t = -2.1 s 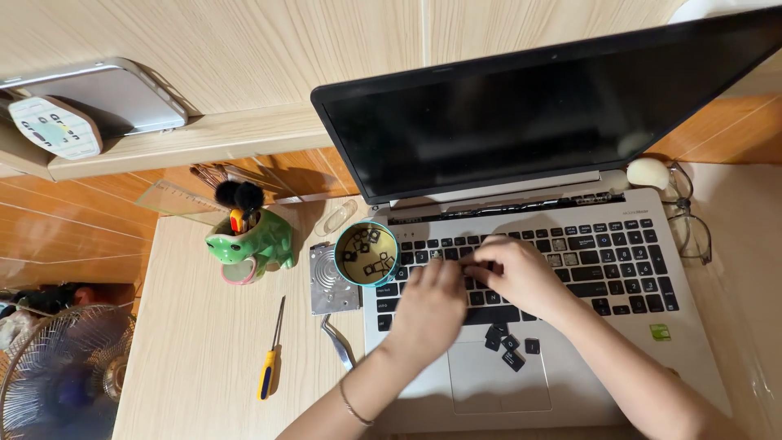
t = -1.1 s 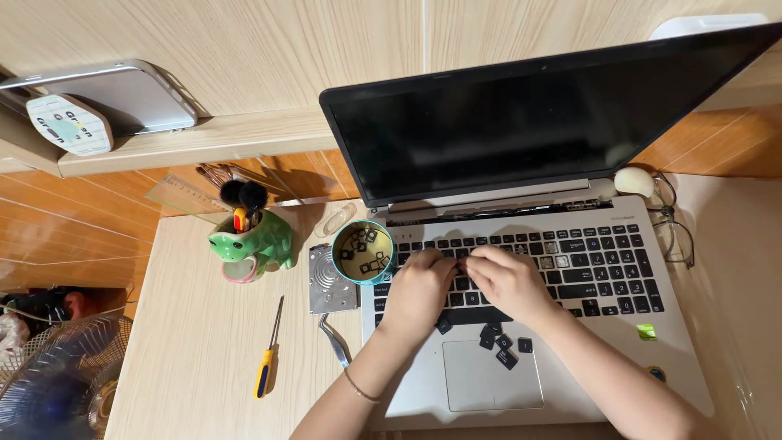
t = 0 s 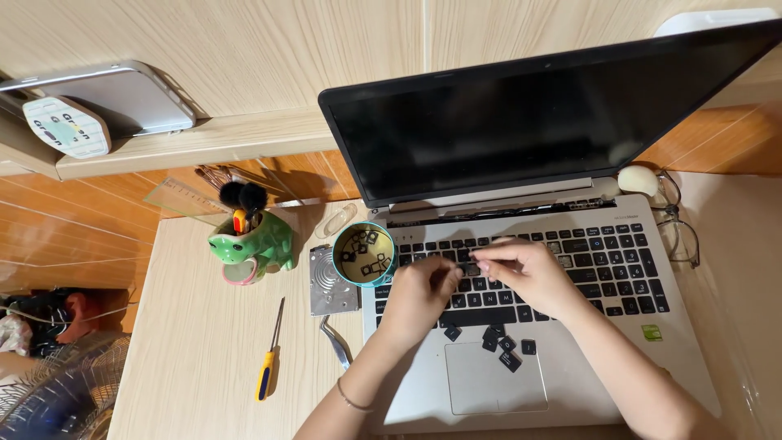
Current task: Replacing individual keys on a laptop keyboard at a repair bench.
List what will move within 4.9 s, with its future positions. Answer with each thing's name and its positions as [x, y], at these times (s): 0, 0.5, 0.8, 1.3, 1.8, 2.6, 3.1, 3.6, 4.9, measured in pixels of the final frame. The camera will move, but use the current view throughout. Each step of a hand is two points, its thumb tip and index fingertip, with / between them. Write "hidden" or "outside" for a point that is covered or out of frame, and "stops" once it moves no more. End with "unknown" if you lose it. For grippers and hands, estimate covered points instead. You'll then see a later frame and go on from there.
black keycap: [470, 269] [495, 338] [551, 315] [570, 316] [554, 322] [566, 317] [542, 293] [537, 297] [525, 290]
left hand: [456, 270]/[451, 267] [481, 341]/[487, 346] [441, 297]/[439, 291] [444, 284]/[451, 278] [464, 300]/[463, 297] [518, 282]/[520, 273] [513, 321]/[516, 307] [512, 310]/[507, 296] [517, 294]/[508, 284]
right hand: [483, 268]/[473, 254] [502, 357]/[488, 324] [558, 330]/[546, 306] [584, 329]/[566, 305] [565, 332]/[550, 311] [592, 317]/[550, 308] [577, 286]/[532, 281] [568, 282]/[525, 292] [561, 289]/[523, 274]

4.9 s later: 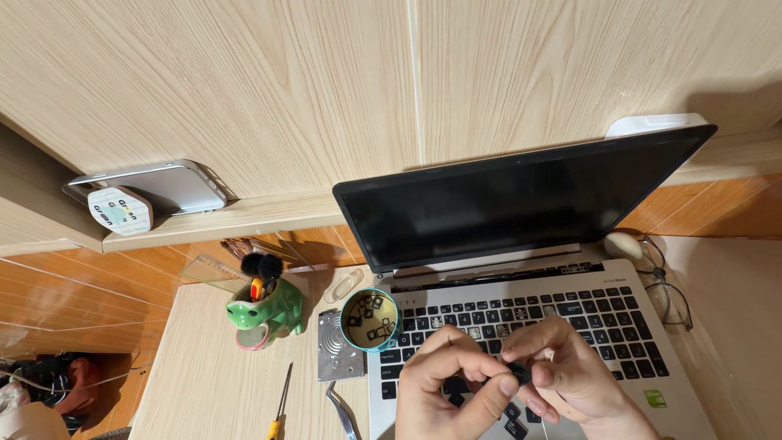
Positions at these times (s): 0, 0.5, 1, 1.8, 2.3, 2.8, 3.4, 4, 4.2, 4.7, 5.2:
black keycap: [519, 373] [510, 363] [518, 365] [509, 349] [498, 351] [508, 356] [492, 367] [515, 372] [522, 371] [528, 374] [542, 368]
left hand: [511, 380]/[502, 370] [505, 369]/[493, 363] [508, 370]/[494, 359] [505, 365]/[497, 348] [487, 353]/[480, 332] [504, 371]/[497, 347] [483, 385]/[477, 376] [463, 366]/[468, 355] [466, 370]/[468, 361] [482, 382]/[476, 362] [481, 381]/[468, 358]
right hand: [550, 373]/[516, 357] [538, 366]/[513, 351] [524, 375]/[515, 355] [526, 357]/[517, 341] [522, 354]/[508, 349] [526, 362]/[520, 352] [512, 371]/[500, 353] [543, 371]/[509, 358] [548, 365]/[509, 363] [558, 365]/[514, 368] [574, 365]/[528, 357]

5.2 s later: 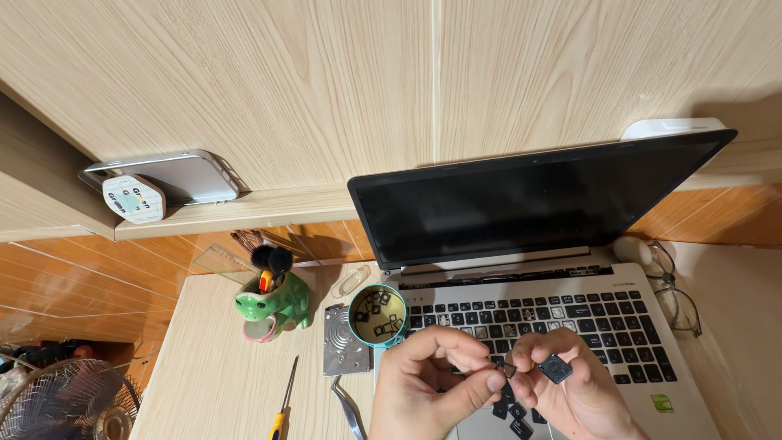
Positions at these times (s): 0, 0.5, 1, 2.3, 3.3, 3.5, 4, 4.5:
black keycap: [555, 368] [553, 364] [543, 381] [530, 376] [526, 379] [524, 376] [519, 371] [515, 362]
small key hinge clip: [506, 369] [509, 369] [504, 362] [534, 392] hidden hidden hidden hidden
left hand: [495, 378]/[483, 355] [497, 377]/[488, 340] [499, 375]/[485, 353] [515, 395]/[482, 375] [513, 390]/[472, 376] [514, 385]/[471, 375] [509, 374]/[470, 382] [507, 367]/[472, 387]
right hand: [587, 366]/[540, 356] [582, 358]/[537, 352] [571, 384]/[531, 371] [543, 401]/[537, 350] [533, 404]/[548, 382] [531, 400]/[546, 383] [526, 393]/[542, 380] [523, 380]/[536, 370]

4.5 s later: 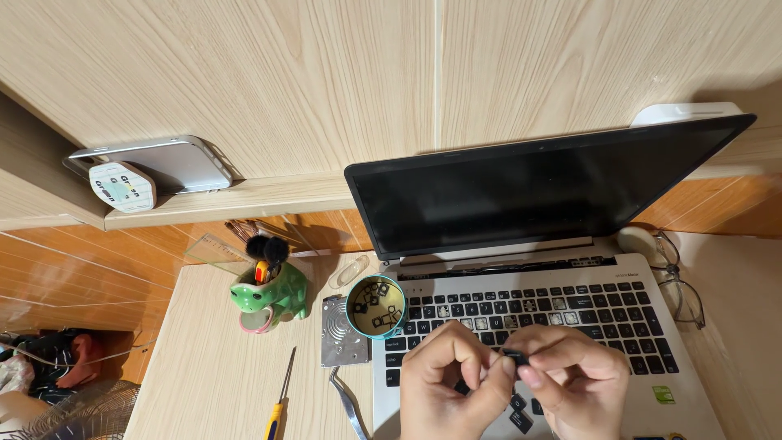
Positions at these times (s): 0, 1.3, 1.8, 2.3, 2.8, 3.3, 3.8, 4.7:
black keycap: [516, 358] [511, 349] [526, 369] [537, 377] [539, 389] [540, 411] [529, 369] [500, 342]
left hand: [507, 364]/[471, 384] [500, 349]/[492, 350] [508, 367]/[506, 367] [501, 413]/[519, 388] [526, 408]/[544, 400] [524, 424]/[532, 415] [525, 385]/[504, 368] [482, 345]/[491, 334]
right hand: [523, 376]/[536, 366] [532, 359]/[538, 339] [533, 393]/[524, 351] [548, 397]/[542, 354] [549, 426]/[542, 382] [540, 432]/[548, 390] [542, 384]/[540, 365] [510, 356]/[509, 336]

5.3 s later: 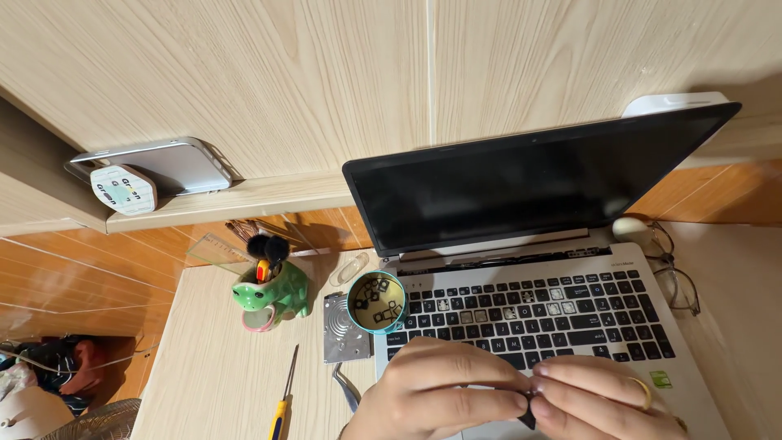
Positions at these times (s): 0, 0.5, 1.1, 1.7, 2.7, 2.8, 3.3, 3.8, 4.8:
left hand: [496, 415]/[516, 397] [478, 298]/[479, 294] [458, 295]/[456, 299] [464, 306]/[465, 303] [445, 288]/[444, 288] [445, 288]/[446, 288] [444, 289]/[444, 290] [445, 288]/[444, 290] [462, 307]/[462, 305]
right hand: [530, 402]/[535, 390] [518, 313]/[513, 295] [500, 321]/[491, 308] [498, 326]/[490, 312] [473, 313]/[478, 310] [468, 310]/[471, 307] [466, 312]/[468, 309] [468, 314]/[471, 310] [505, 325]/[501, 315]

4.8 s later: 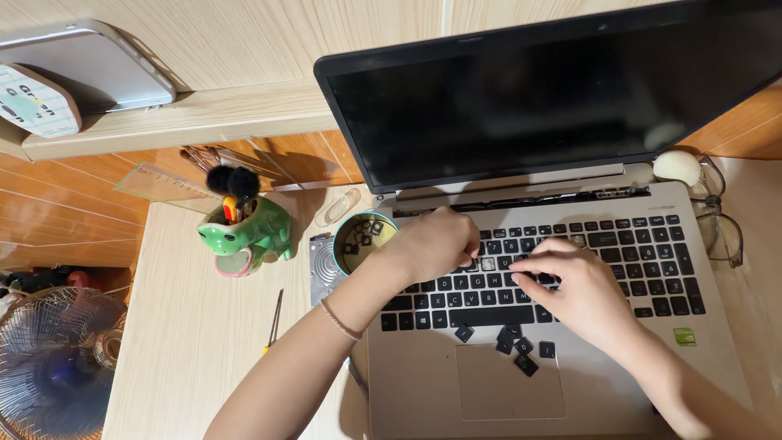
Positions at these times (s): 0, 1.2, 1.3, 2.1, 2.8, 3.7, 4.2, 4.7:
left hand: [467, 259]/[468, 257] [466, 260]/[469, 256] [467, 259]/[472, 252] [474, 312]/[467, 270] [466, 310]/[465, 281] [394, 337]/[405, 304] [395, 341]/[405, 312] [409, 365]/[426, 330]
right hand: [517, 280]/[513, 268] [497, 289]/[491, 277] [497, 290]/[492, 276] [490, 278]/[490, 269] [492, 276]/[494, 268] [477, 271]/[477, 264] [470, 301]/[480, 278] [493, 299]/[478, 269]

